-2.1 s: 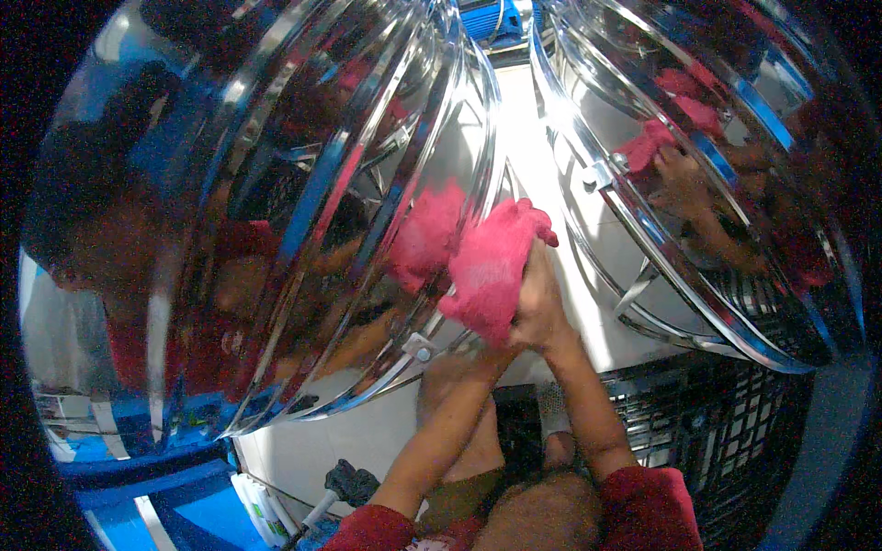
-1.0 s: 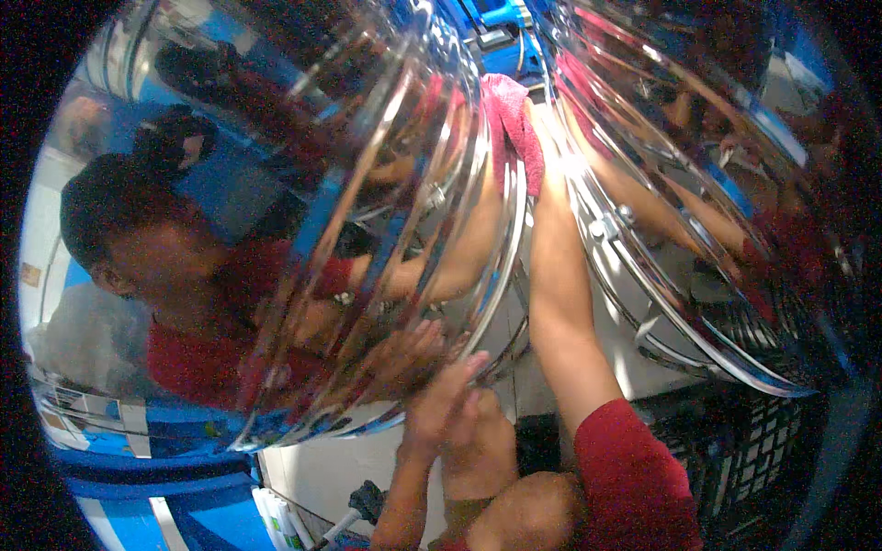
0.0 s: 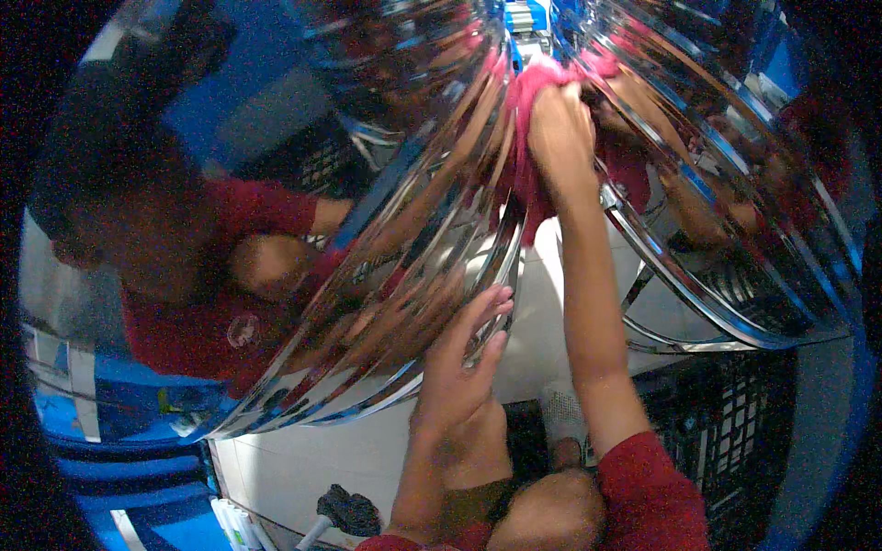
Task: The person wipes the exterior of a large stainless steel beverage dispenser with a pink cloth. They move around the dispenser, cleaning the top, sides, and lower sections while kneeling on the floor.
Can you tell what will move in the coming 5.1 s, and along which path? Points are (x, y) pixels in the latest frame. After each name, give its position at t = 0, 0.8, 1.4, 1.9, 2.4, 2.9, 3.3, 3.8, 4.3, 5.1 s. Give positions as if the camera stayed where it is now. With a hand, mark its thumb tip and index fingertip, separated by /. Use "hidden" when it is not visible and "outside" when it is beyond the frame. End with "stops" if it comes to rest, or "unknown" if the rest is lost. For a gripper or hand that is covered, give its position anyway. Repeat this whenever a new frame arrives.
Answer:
pink cloth: (531, 117) (576, 208) (572, 171) (575, 273) (600, 204) (689, 138) (612, 217) (662, 325) (747, 414) (738, 407)
left hand: (500, 339)/(495, 289) (519, 340)/(517, 288) (531, 384)/(536, 338) (548, 424)/(554, 382) (573, 433)/(580, 396) (634, 534)/(651, 514) (613, 463)/(623, 439) (612, 388)/(618, 364) (535, 458)/(541, 444) (638, 410)/(609, 388)
right hand: (535, 109)/(538, 113) (547, 154)/(551, 153) (530, 125)/(539, 123) (584, 187)/(582, 183) (560, 131)/(565, 126) (621, 175)/(621, 167) (594, 172)/(596, 165) (676, 335)/(681, 321) (752, 417)/(768, 407) (736, 421)/(745, 409)

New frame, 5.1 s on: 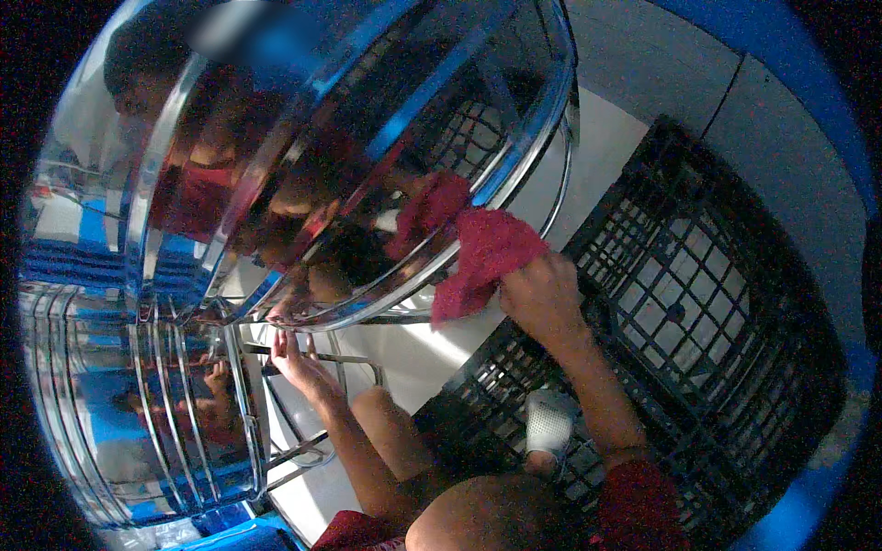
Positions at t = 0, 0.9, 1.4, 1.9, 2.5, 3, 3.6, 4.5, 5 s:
pink cloth: (487, 258) (585, 135) (574, 67) (610, 154) (569, 128) (546, 203) (489, 307) (515, 78) (347, 309)
left hand: (284, 336)/(274, 331) (281, 340)/(287, 323) (373, 357)/(366, 347) (581, 247)/(567, 206) (528, 157)/(527, 151) (525, 225)/(505, 210) (428, 350)/(434, 341) (363, 329)/(366, 302) (368, 340)/(366, 316)
right hand: (514, 275)/(513, 251) (556, 110)/(576, 74) (549, 56)/(538, 21) (589, 167)/(594, 140) (563, 106)/(554, 101) (538, 201)/(545, 190) (468, 296)/(463, 279) (413, 146)/(414, 102) (312, 343)/(295, 303)

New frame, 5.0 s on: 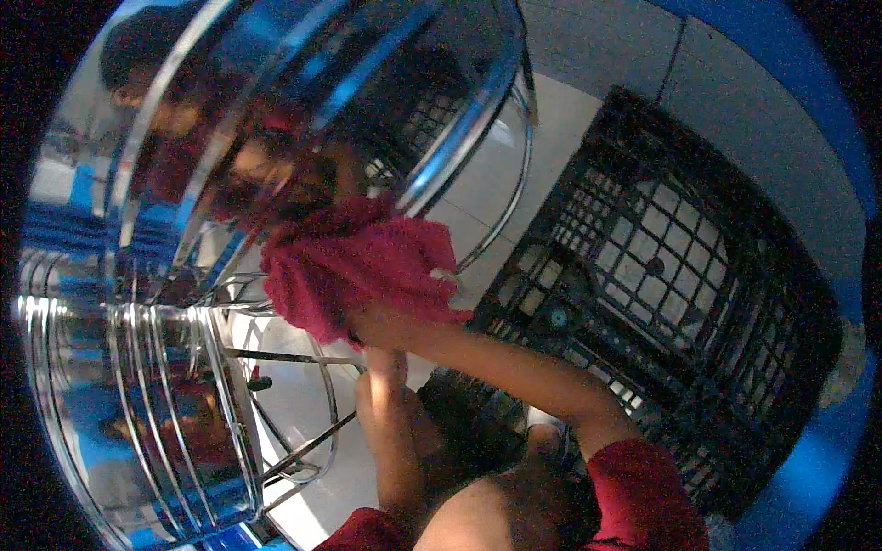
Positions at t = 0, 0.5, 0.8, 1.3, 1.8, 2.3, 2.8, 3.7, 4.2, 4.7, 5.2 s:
pink cloth: (358, 266) (398, 183) (362, 258) (375, 250) (351, 236) (381, 249) (427, 226) (416, 253) (452, 118) (593, 20) outside
left hand: (372, 313)/(367, 290) (330, 328)/(333, 304) (347, 326)/(358, 309) (397, 302)/(401, 283) (374, 298)/(375, 271) (397, 268)/(378, 243) (386, 262)/(372, 232) (432, 275)/(421, 241) (470, 196)/(458, 174) (591, 78)/(585, 70) (546, 16)/(522, 6)
right hand: (322, 307)/(302, 264) (334, 226)/(332, 191) (326, 312)/(323, 286) (342, 291)/(343, 270) (328, 271)/(338, 264) (323, 306)/(329, 283) (404, 268)/(419, 220) (447, 228)/(435, 235) (487, 30)/(484, 48) outside outside

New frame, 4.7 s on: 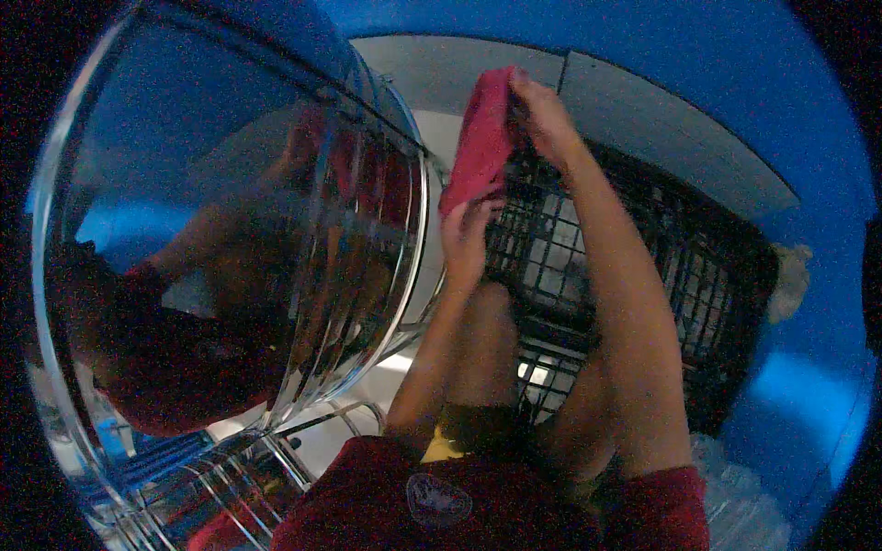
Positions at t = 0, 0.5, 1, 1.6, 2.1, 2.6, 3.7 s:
pink cloth: (482, 141) (331, 57) (360, 40) (394, 36) (417, 33) (368, 76) (553, 22)
left hand: (485, 203)/(481, 186) (445, 112)/(423, 101) (551, 97)/(517, 88) (419, 60)/(384, 48) (458, 85)/(453, 80) (421, 85)/(418, 80) (615, 84)/(598, 89)
right hand: (512, 73)/(495, 82) (321, 77)/(324, 77) (353, 50)/(349, 51) (402, 50)/(382, 30) (423, 33)/(409, 27) (375, 73)/(369, 79) (545, 5)/(532, 5)

